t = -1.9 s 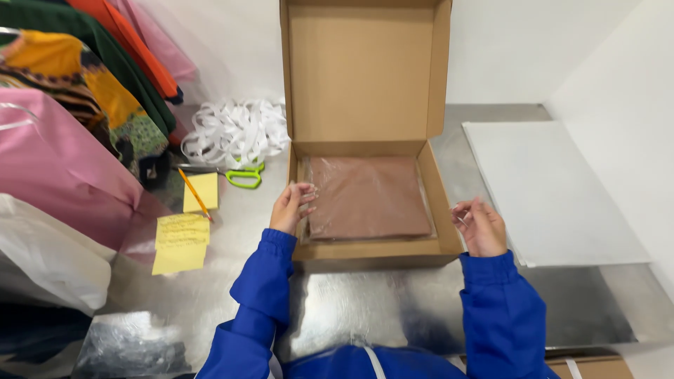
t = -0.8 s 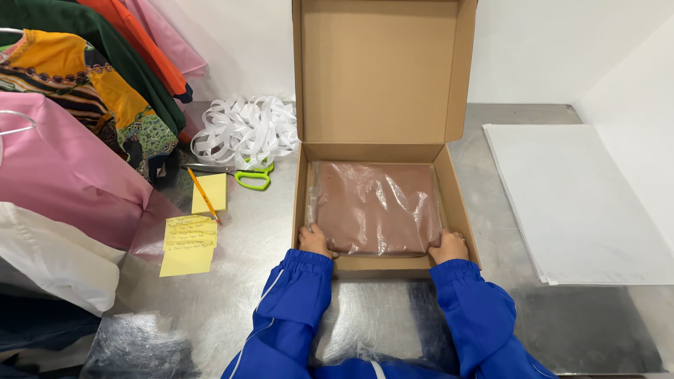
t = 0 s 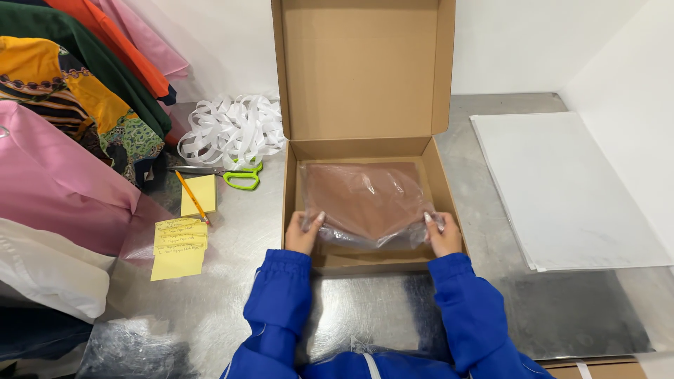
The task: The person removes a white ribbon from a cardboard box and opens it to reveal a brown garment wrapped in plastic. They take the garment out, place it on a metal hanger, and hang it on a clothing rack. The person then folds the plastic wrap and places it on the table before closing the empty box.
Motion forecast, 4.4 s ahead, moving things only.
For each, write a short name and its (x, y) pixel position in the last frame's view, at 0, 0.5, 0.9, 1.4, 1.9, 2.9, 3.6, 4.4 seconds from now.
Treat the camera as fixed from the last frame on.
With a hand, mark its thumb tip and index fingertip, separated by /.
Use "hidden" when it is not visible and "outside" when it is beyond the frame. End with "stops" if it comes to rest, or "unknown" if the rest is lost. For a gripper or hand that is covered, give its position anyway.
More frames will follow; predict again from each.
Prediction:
brown T-shirt: (364, 202) (361, 196) (357, 200) (356, 201) (356, 201) (356, 201) (359, 196) (420, 192)
clear plastic bag: (365, 206) (361, 200) (369, 208) (367, 207) (364, 208) (366, 198) (359, 201) (407, 183)
left hand: (325, 214)/(313, 215) (307, 218)/(290, 203) (299, 203)/(281, 194) (258, 210)/(288, 208) (309, 209)/(272, 197) (338, 209)/(341, 179) (281, 198)/(285, 198) (302, 148)/(299, 152)
right hand: (425, 216)/(431, 215) (431, 219)/(447, 204) (459, 206)/(472, 194) (477, 205)/(455, 197) (459, 210)/(455, 204) (354, 226)/(347, 209) (359, 217)/(350, 197) (479, 176)/(473, 170)

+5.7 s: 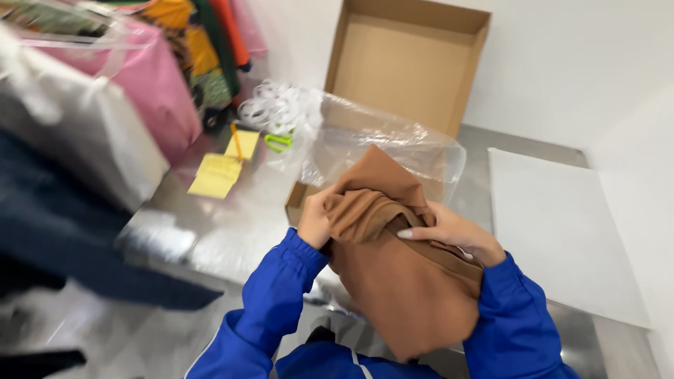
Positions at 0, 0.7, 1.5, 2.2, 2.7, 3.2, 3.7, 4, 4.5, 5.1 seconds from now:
brown T-shirt: (400, 258) outside outside outside outside outside outside outside outside outside
metal wire hanger: hidden hidden hidden hidden outside outside (3, 168) (194, 151) (326, 226) (335, 258)
left hand: (363, 202)/(361, 192) (184, 331)/(171, 323) outside outside outside outside outside (135, 328)/(134, 324) (222, 329)/(219, 326) (280, 321)/(277, 316)
right hand: (398, 240)/(387, 208) (324, 266)/(322, 261) (71, 275)/(74, 274) outside outside outside (221, 252)/(228, 273) (309, 282)/(307, 292) (331, 274)/(338, 278) (374, 254)/(367, 294)

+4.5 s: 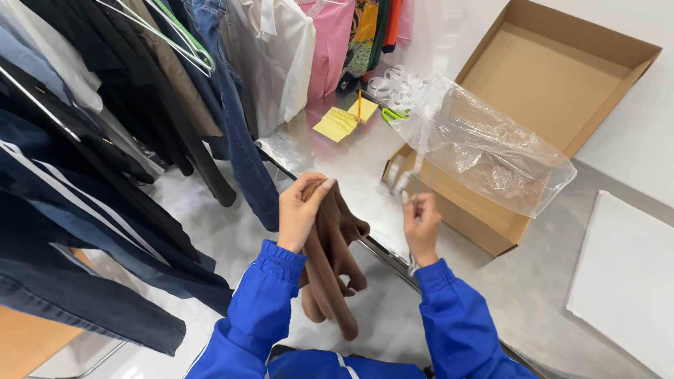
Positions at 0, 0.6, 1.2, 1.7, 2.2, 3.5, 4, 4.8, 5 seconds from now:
brown T-shirt: (331, 258) (329, 265) (337, 277) (338, 284) (332, 284) (332, 251) (343, 267) (384, 277) (386, 274)
metal wire hanger: (419, 158) (423, 174) (434, 185) (404, 190) (439, 200) (369, 225) (373, 230) (393, 227) (383, 222)
left hand: (331, 181)/(329, 179) (365, 202)/(362, 200) (363, 214)/(362, 212) (370, 221)/(370, 219) (370, 229)/(369, 227) (258, 193)/(258, 195) (247, 199)/(248, 199) (319, 212)/(320, 207) (334, 211)/(333, 209)
right hand: (408, 198)/(411, 204) (457, 180)/(438, 212) (435, 189)/(435, 222) (427, 193)/(435, 225) (433, 197)/(436, 232) (396, 216)/(394, 222) (395, 217)/(397, 225) (403, 208)/(395, 218) (394, 206)/(388, 208)

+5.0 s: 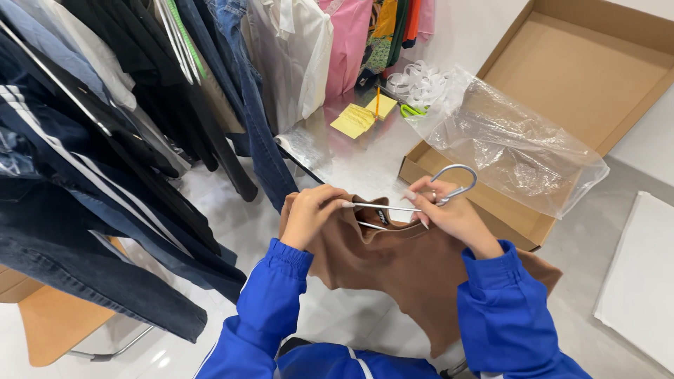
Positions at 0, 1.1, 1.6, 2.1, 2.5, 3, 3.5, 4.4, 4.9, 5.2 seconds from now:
brown T-shirt: (400, 265) (349, 242) (343, 243) (307, 231) (220, 171) (107, 86) (108, 105) (110, 115) (83, 103) (83, 103)
metal wire hanger: (398, 214) (324, 179) (324, 186) (269, 150) (161, 92) (39, 9) (16, 18) (7, 23) stops
left hand: (349, 201)/(348, 199) (265, 183)/(266, 185) (271, 180)/(269, 182) (243, 144)/(234, 138) (171, 107)/(173, 98) (97, 73)/(98, 70) (91, 77)/(82, 57) (88, 100)/(86, 87) (89, 80)/(91, 75) (129, 75)/(143, 72)
right hand: (410, 198)/(404, 199) (485, 206)/(481, 204) (419, 226)/(425, 231) (375, 186)/(373, 200) (271, 138)/(267, 148) (155, 85)/(155, 103) (132, 81)/(137, 98) (131, 88)/(135, 106) (155, 74)/(159, 73) (259, 77)/(256, 76)

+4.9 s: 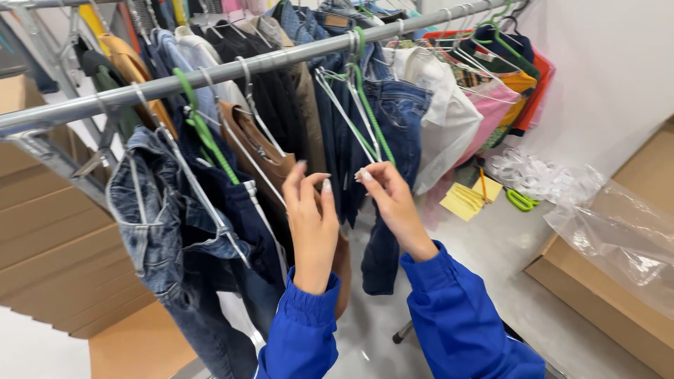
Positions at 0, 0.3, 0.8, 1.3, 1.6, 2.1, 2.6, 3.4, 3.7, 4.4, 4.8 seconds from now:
clear plastic bag: (619, 242) (619, 242) (619, 242) (619, 242) (619, 242) (642, 269) (641, 288) (575, 283) (564, 287) (600, 316) (593, 316)
left hand: (325, 184)/(325, 177) (376, 188)/(384, 184) (487, 244)/(493, 248) (590, 290)/(580, 303) (593, 260)/(582, 264) (554, 241)/(552, 244) (538, 239)/(532, 240) (493, 237)/(480, 237) (494, 231)/(484, 233) (522, 245)/(516, 243) (508, 250)/(502, 251)
right hand: (365, 174)/(363, 171) (489, 197)/(482, 194) (624, 337)/(609, 336) outside outside outside outside outside outside outside outside

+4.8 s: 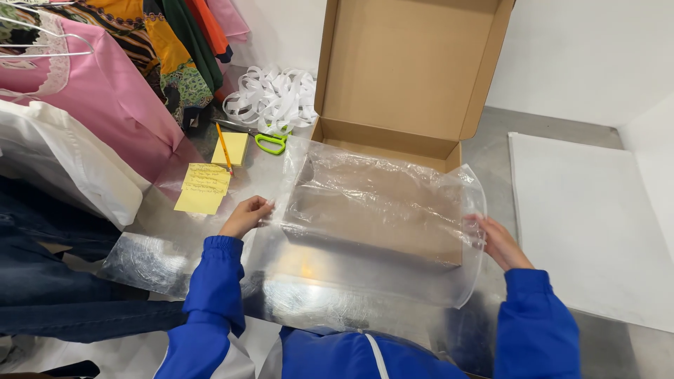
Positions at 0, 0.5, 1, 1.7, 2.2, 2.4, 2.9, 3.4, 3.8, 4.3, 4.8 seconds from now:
clear plastic bag: (371, 219) (384, 200) (380, 221) (393, 211) (392, 214) (392, 209) (394, 211) (391, 207) (390, 204) (396, 206) (396, 209)
left hand: (274, 204)/(272, 207) (273, 189)/(267, 189) (279, 217)/(284, 201) (289, 189)/(286, 179) (300, 166)/(302, 173) (300, 161)/(298, 162) (293, 154)/(297, 155) (290, 152)/(285, 159) (290, 152)/(287, 149) (299, 165)/(290, 155) (298, 166)/(301, 152)
right hand: (474, 213)/(465, 216) (508, 204)/(503, 199) (478, 218)/(480, 211) (486, 211)/(487, 210) (506, 207)/(490, 209) (492, 201)/(489, 204) (518, 185)/(508, 183) (507, 172)/(510, 170) (515, 165)/(527, 165) (519, 167)/(530, 166) (518, 171)/(524, 172)

